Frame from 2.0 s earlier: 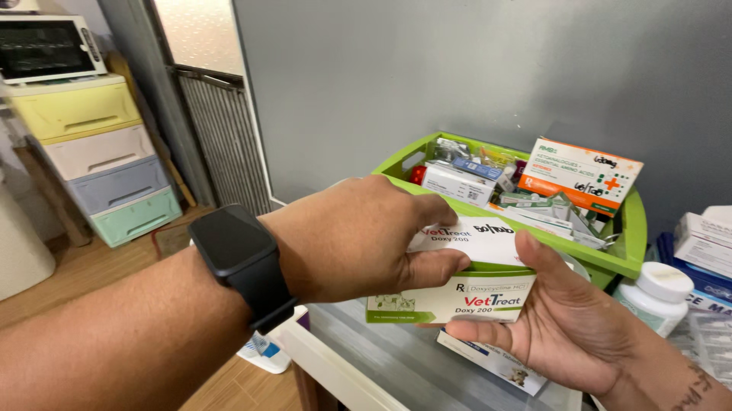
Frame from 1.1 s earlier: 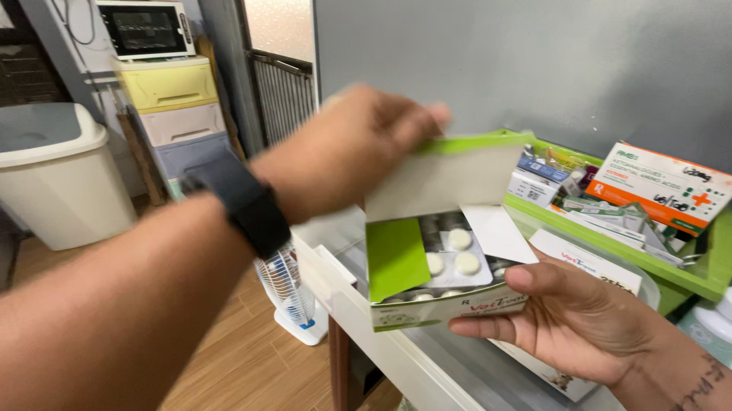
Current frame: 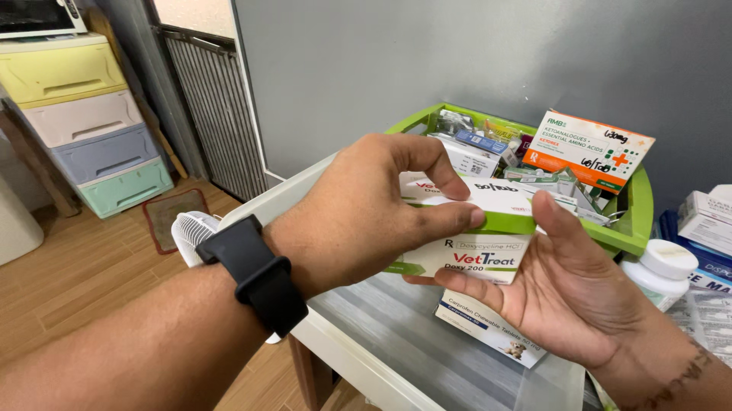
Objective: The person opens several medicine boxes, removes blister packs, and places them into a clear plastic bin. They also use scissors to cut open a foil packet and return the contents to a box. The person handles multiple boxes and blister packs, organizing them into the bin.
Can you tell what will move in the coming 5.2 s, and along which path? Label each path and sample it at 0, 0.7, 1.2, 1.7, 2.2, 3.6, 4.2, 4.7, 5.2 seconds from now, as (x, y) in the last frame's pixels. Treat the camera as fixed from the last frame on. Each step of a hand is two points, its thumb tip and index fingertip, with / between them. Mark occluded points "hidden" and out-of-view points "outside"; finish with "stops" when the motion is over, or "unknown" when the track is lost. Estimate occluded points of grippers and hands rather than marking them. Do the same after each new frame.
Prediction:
left hand: (468, 220)/(444, 213) (461, 179)/(437, 189) (491, 184)/(476, 157) (508, 203)/(499, 173) (474, 254)/(494, 184) (497, 231)/(521, 203) (459, 252)/(499, 225) (472, 240)/(509, 208) (478, 227)/(474, 201)
right hand: (542, 185)/(459, 186) (552, 184)/(469, 197) (546, 170)/(463, 187) (518, 200)/(477, 205) (519, 218)/(482, 206) (516, 224)/(472, 220) (518, 229)/(464, 225) (516, 221)/(469, 218) (509, 226)/(476, 216)

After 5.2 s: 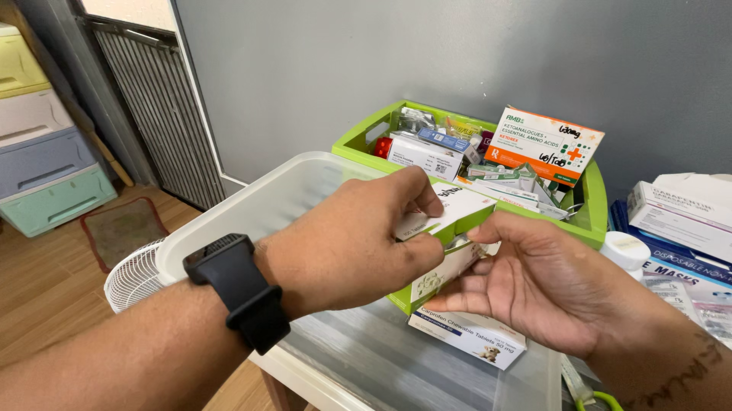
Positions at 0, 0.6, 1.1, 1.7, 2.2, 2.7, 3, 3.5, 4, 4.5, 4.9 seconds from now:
green and white VetTreat Doxy 200 box: (440, 245) (447, 238) (445, 237) (441, 241) (441, 239) (437, 241) (420, 243) (419, 247) (420, 244) (463, 226) (419, 207)
left hand: (443, 241)/(438, 211) (446, 261)/(448, 235) (445, 256)/(449, 231) (420, 255)/(483, 205) (431, 250)/(465, 216) (433, 259)/(448, 229) (438, 238)/(446, 202) (437, 257)/(442, 201) (434, 256)/(450, 201) (419, 280)/(440, 185) (414, 209)/(419, 152)
right hand: (475, 234)/(442, 224) (486, 245)/(453, 240) (471, 236)/(442, 229) (468, 230)/(441, 223) (475, 231)/(436, 223) (473, 233)/(440, 226) (461, 234)/(433, 209) (462, 252)/(432, 212) (468, 239)/(446, 236) (468, 213)/(432, 216) (497, 187)/(446, 195)

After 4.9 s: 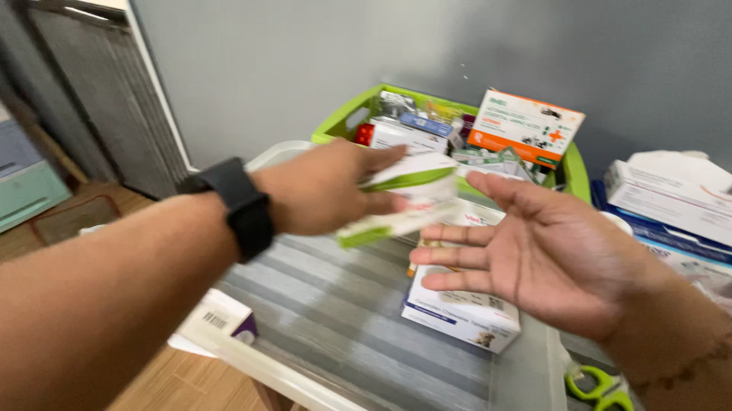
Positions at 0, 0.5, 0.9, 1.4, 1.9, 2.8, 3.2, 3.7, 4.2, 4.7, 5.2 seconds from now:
green and white VetTreat Doxy 200 box: (403, 200) (387, 232) stops
white and blue Carprofen box with a puppy picture: (408, 137) (408, 137) (415, 135) (415, 138) (472, 137) (577, 244) (631, 243) (633, 238) (647, 243) (555, 192) (457, 258)
left hand: (410, 205)/(410, 144) (366, 252)/(402, 215) (385, 143)/(382, 128) (396, 160)/(401, 115) (436, 204)/(450, 134) (487, 251)/(438, 158) (470, 194)/(475, 168) (524, 203)/(501, 203) (633, 250)/(556, 198) (441, 181)/(453, 219) (407, 217)/(401, 229)
right hand: (498, 180)/(444, 190) (596, 240)/(565, 235) (567, 238)/(535, 229) (564, 245)/(536, 238) (563, 178)/(538, 148) (622, 213)/(548, 201) (658, 211)/(570, 208) (680, 200)/(585, 207) (690, 224)/(601, 216) (681, 203)/(600, 178) (654, 247)/(629, 225)

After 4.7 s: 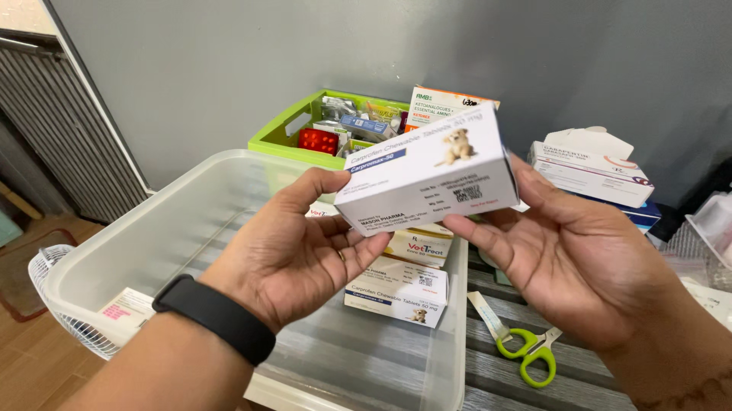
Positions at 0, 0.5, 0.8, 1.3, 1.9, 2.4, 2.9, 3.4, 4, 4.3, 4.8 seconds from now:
white and blue Carprofen box with a puppy picture: (426, 171) (376, 242) (412, 263) (406, 264) stops
white and orange Enalapril box: (415, 172) (415, 172) (415, 172) (415, 172) (413, 167) (437, 128) (400, 163) (260, 181) (327, 204) stops
left hand: (344, 171)/(369, 206) (332, 209)/(333, 222) (382, 246)/(355, 253) (387, 157)/(374, 160) (409, 147)/(398, 155) (393, 85)/(404, 107) (342, 95)/(353, 118) (225, 151)/(221, 175) (306, 182)/(284, 202) (321, 186)/(301, 200) (323, 222)/(291, 169)
right hand: (533, 172)/(480, 158) (548, 216)/(534, 200) (478, 232)/(469, 213) (483, 210)/(482, 200) (516, 209)/(503, 210) (547, 147)/(518, 133) (492, 160)/(445, 145) (476, 191)/(451, 181) (422, 254)/(416, 230) (434, 243)/(432, 230) (405, 242)/(410, 218)

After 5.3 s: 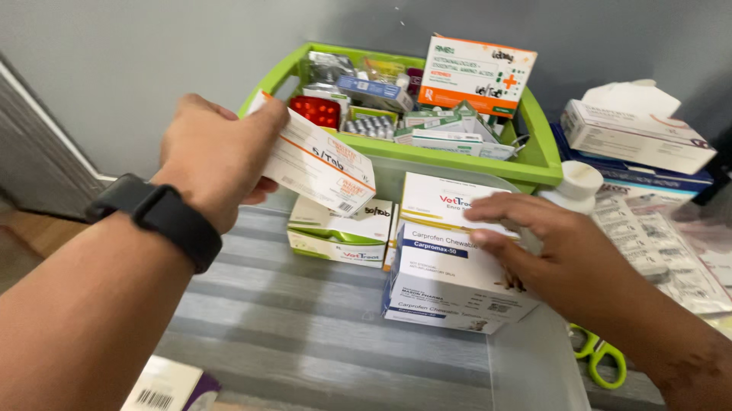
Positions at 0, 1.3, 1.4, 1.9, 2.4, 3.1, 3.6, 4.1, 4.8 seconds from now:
green and white VetTreat Doxy 200 box: (340, 232) (340, 232) (340, 232) (340, 232) (340, 232) (334, 240) (304, 233) outside outside
white and blue Carprofen box with a puppy picture: (457, 271) (460, 281) (458, 272) (460, 287) stops
white and orange Enalapril box: (311, 156) (438, 351) stops
slim blue and white parvo test box: (374, 92) (374, 92) (374, 92) (396, 105) (415, 74) (480, 137) (537, 178) (527, 203) (510, 196)
left hand: (270, 112)/(237, 130) (420, 309)/(389, 291) (407, 316)/(370, 293) (374, 129)/(377, 109) (370, 124)/(386, 97) (313, 282)/(322, 200) (275, 280)/(275, 185) outside/(360, 344) (364, 329)/(345, 338)
right hand: (478, 239)/(468, 220) (493, 322)/(477, 258) (468, 317)/(460, 259) (519, 186)/(499, 173) (521, 109)/(474, 133) (557, 151)/(538, 156) (613, 194)/(578, 190) (601, 214)/(565, 213) (581, 210)/(542, 208)

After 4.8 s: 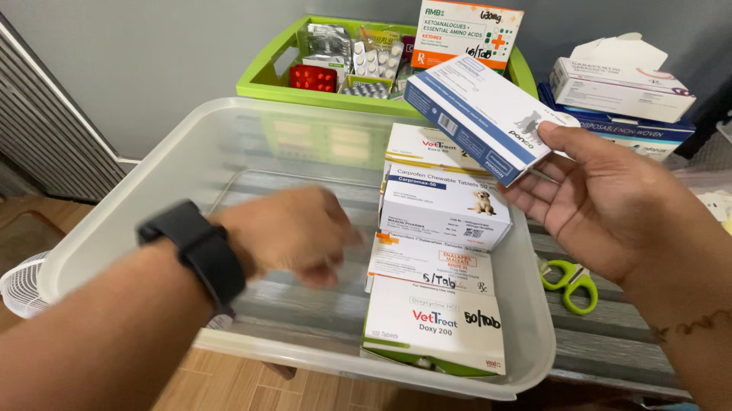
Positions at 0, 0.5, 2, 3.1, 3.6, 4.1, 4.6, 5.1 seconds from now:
slim blue and white parvo test box: (486, 118) (351, 158) hidden hidden (235, 259) (235, 259) (235, 259) hidden
orange and white Ketorex amino acids box: (467, 34) (467, 34) (467, 34) (486, 8) (449, 50) (401, 98) (463, 142) (465, 126)
left hand: (363, 245)/(348, 257) (339, 129)/(361, 82) (417, 18)/(416, 32) outside (390, 70)/outside (380, 143)/(363, 3) outside outside/(367, 30)
right hand: (553, 130)/(524, 137) (418, 164)/(411, 135) (565, 3)/(532, 38) outside (520, 28)/(483, 58) (468, 62)/(437, 75) (557, 116)/(519, 126) (573, 97)/(537, 118)

